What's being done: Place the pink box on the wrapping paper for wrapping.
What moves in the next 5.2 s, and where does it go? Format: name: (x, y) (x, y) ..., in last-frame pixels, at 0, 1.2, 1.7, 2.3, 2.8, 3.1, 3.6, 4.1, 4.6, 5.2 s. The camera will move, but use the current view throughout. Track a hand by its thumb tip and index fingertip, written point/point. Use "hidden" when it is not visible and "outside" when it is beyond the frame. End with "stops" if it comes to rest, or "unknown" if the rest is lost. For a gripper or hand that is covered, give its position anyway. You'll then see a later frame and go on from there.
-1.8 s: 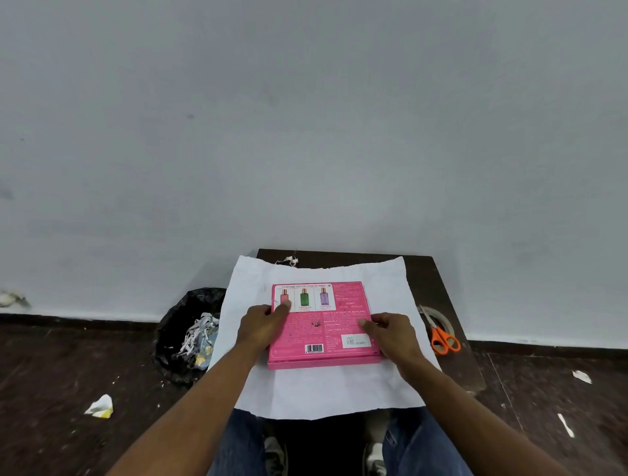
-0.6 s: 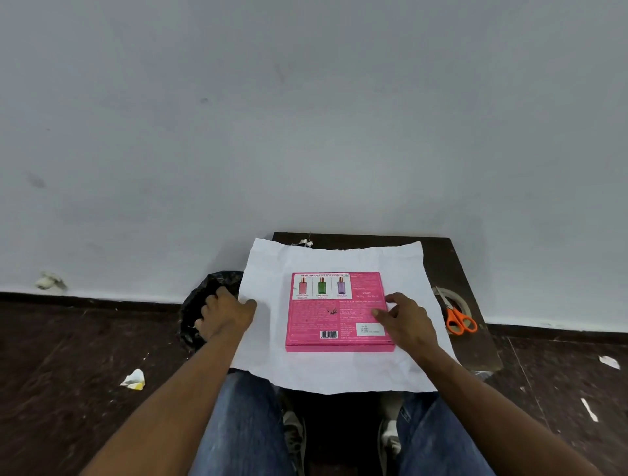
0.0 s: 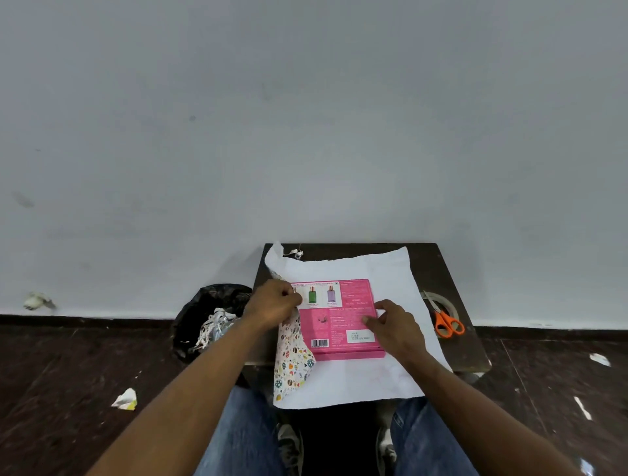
pink perfume box: (335, 318) (340, 312) (344, 315) (345, 317) (346, 315) (345, 316) (343, 320) (347, 296) stops
patterned wrapping paper with white back: (348, 327) (334, 332) (335, 333) (336, 331) (344, 325) (344, 325) (343, 323) (345, 310) stops
left hand: (299, 300)/(291, 311) (251, 355)/(258, 347) (293, 393)/(301, 378) (314, 398)/(323, 381) (360, 399)/(368, 391) (362, 400)/(369, 391) (351, 381)/(361, 379) (326, 307)/(341, 328) (307, 324)/(276, 296) (277, 320)/(265, 304)
right hand: (362, 314)/(372, 305) (367, 304)/(370, 309) (367, 319)/(374, 322) (370, 321)/(374, 330) (374, 313)/(388, 322) (374, 316)/(386, 319) (351, 355)/(351, 337) (394, 341)/(393, 339) (403, 334)/(407, 329) (408, 326)/(418, 337)

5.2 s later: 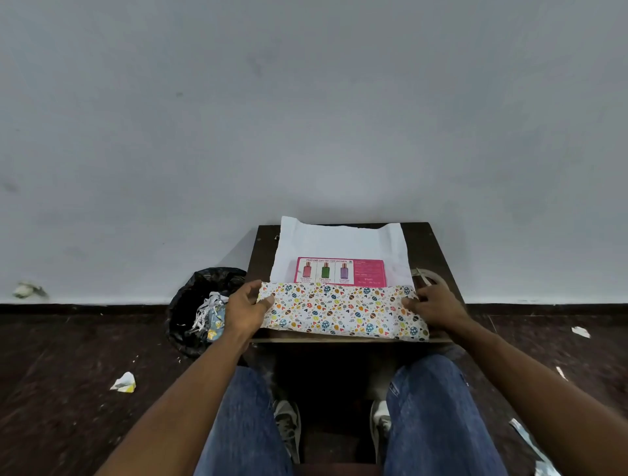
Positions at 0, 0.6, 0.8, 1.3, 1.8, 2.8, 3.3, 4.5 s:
left hand: (273, 298)/(261, 284) (272, 301)/(260, 287) (273, 299)/(262, 285) (263, 291)/(252, 280) (317, 242)/(317, 222) (334, 262)/(330, 264) (330, 280)/(335, 276) (279, 264)/(275, 271)
right hand: (401, 301)/(411, 312) (355, 319)/(351, 303) (328, 334)/(330, 305) (334, 326)/(332, 293) (335, 326)/(334, 297) (333, 320)/(336, 299) (332, 325)/(336, 305) (333, 312)/(343, 282)

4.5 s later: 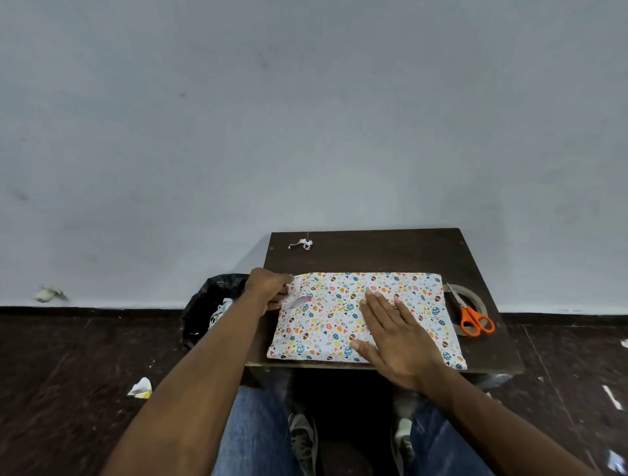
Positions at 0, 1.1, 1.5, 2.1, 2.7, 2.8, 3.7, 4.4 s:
patterned wrapping paper with white back: (365, 317) (361, 316) (361, 315) (339, 309) stops
left hand: (293, 278)/(288, 286) (276, 270)/(270, 274) (352, 301)/(352, 279) (333, 294)/(327, 267) (337, 308)/(329, 277) (336, 307)/(329, 279) stops
right hand: (353, 338)/(363, 300) (353, 336)/(362, 297) (351, 342)/(362, 300) (330, 340)/(342, 297) (368, 290)/(370, 287) (393, 278)/(398, 265) (406, 269)/(412, 260) (404, 294)/(419, 257)

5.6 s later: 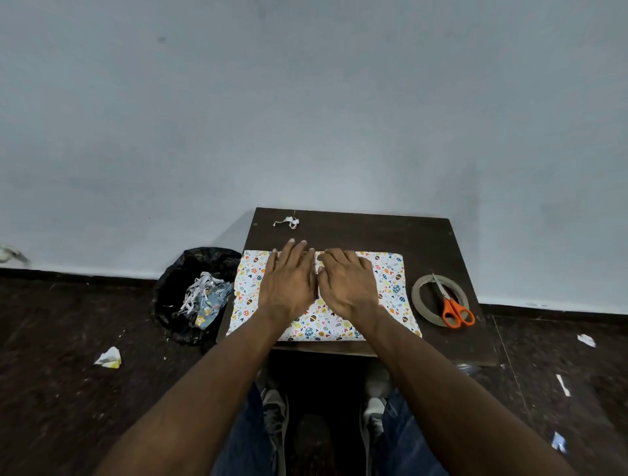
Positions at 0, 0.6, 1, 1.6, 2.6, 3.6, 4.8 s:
left hand: (314, 267)/(311, 248) (306, 270)/(292, 247) (307, 277)/(298, 251) (315, 303)/(308, 262) (312, 298)/(309, 281) (313, 299)/(308, 280) (311, 278)/(284, 254)
right hand: (321, 268)/(321, 261) (320, 274)/(350, 248) (333, 278)/(344, 252) (328, 308)/(341, 255) (335, 304)/(341, 285) (344, 272)/(354, 253) (340, 289)/(336, 264)

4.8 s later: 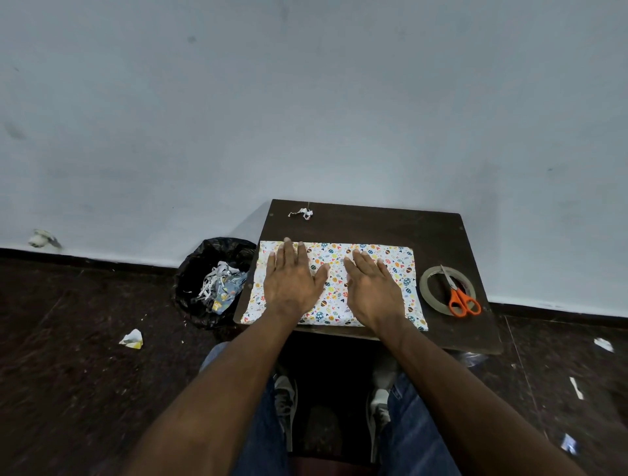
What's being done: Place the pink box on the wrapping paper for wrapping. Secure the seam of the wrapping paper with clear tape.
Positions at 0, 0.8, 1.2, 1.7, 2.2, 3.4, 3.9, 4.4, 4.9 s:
roll of clear tape: (447, 290) (447, 290) (446, 289) (445, 289) (379, 258) (339, 263) (348, 295) (344, 291) (366, 278)
orange-handled scissors: (458, 296) (458, 296) (456, 292) (452, 287) (394, 279) (400, 266) (419, 283) (447, 307) (447, 307)
left hand: (322, 264)/(298, 241) (314, 294)/(315, 272) (315, 295)/(315, 273) (316, 296)/(314, 272) (320, 291)/(314, 279) (328, 259)/(333, 256) (331, 270)/(346, 286) (316, 269)/(336, 277) (361, 304)/(366, 289)
right hand: (350, 276)/(347, 252) (360, 285)/(356, 277) (420, 289)/(423, 290) (442, 302)/(442, 300) (375, 277)/(380, 273) (386, 279)/(385, 271) (401, 276)/(402, 269) (361, 275)/(358, 277) (380, 279)/(369, 277)

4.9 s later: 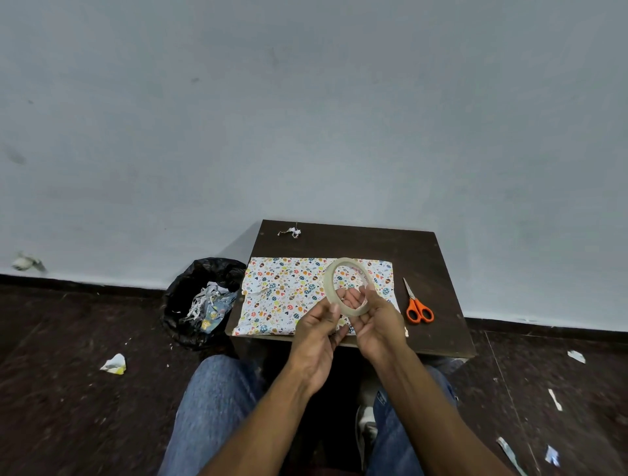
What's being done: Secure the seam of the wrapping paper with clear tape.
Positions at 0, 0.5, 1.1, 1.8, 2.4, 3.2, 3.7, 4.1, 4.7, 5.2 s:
roll of clear tape: (349, 287) (341, 286) (342, 284) (352, 307) (354, 309) (348, 316) (361, 308) (362, 310) (367, 309) (363, 301)
left hand: (345, 309)/(349, 296) (331, 277)/(328, 266) (326, 271)/(335, 263) (334, 291)/(349, 305) (331, 292)/(359, 296) (330, 291)/(342, 316) (330, 295)/(334, 295) (329, 299)/(333, 302) (333, 302)/(331, 306) (336, 279)/(352, 294)
right hand: (362, 287)/(353, 286) (352, 285)/(354, 280) (341, 297)/(346, 286) (371, 289)/(360, 285) (369, 288)/(358, 290) (365, 295)/(353, 291) (371, 287)/(369, 281) stops

